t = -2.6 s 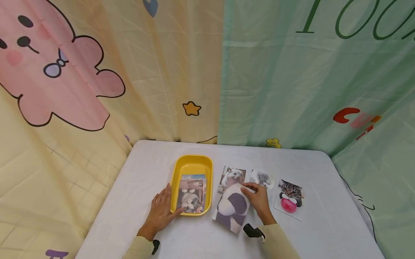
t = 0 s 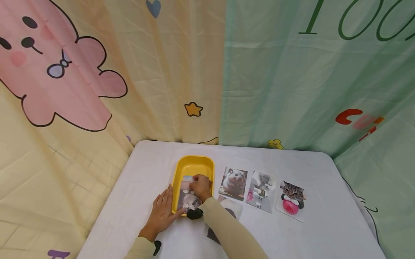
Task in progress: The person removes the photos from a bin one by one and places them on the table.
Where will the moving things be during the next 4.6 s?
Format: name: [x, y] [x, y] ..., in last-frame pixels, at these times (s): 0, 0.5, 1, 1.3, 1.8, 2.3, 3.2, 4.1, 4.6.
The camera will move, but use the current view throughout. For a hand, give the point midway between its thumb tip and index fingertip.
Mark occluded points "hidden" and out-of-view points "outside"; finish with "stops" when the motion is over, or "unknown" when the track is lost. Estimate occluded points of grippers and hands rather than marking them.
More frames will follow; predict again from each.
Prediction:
brownish upside-down cat photo: [191, 197] [189, 198] [190, 197] [189, 195] [201, 186] [235, 194] [260, 234] stops
right hand: [189, 183] [187, 184] [189, 182] [190, 179] [208, 169] [243, 180] [270, 219] [256, 194] [221, 174]

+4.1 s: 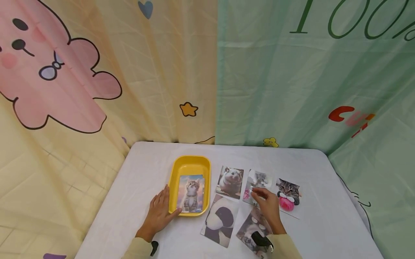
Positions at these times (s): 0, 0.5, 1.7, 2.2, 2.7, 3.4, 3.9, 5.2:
kitten with pastel sky photo: [191, 194] [191, 194] [190, 194] [190, 194] [189, 195] [188, 193] [191, 189] [265, 202]
right hand: [252, 192] [217, 173] [188, 175] [188, 178] [186, 177] [185, 176] [194, 170] [276, 185]

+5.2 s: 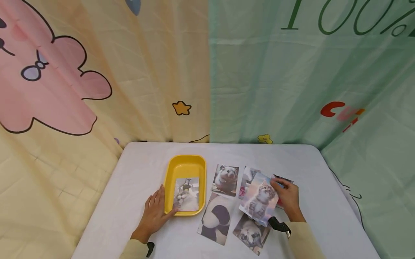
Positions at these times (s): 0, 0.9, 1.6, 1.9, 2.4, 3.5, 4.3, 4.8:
kitten with pastel sky photo: [261, 199] [299, 232] [302, 235] stops
right hand: [271, 181] [309, 216] [315, 222] [319, 217] [274, 185] [184, 173] [182, 181] [180, 181]

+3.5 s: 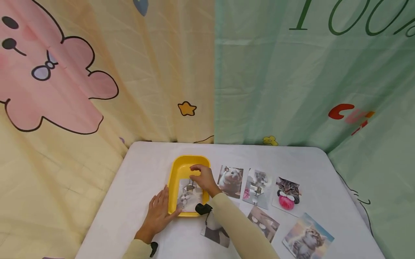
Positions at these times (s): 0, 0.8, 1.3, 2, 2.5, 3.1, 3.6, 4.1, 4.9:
white and gray cat photo: [190, 195] [188, 197] [187, 198] [187, 195] [192, 192] [213, 180] [259, 183] [304, 193] [324, 204]
right hand: [188, 173] [186, 182] [184, 181] [184, 179] [192, 173] [219, 162] [267, 167] [315, 178] [336, 189]

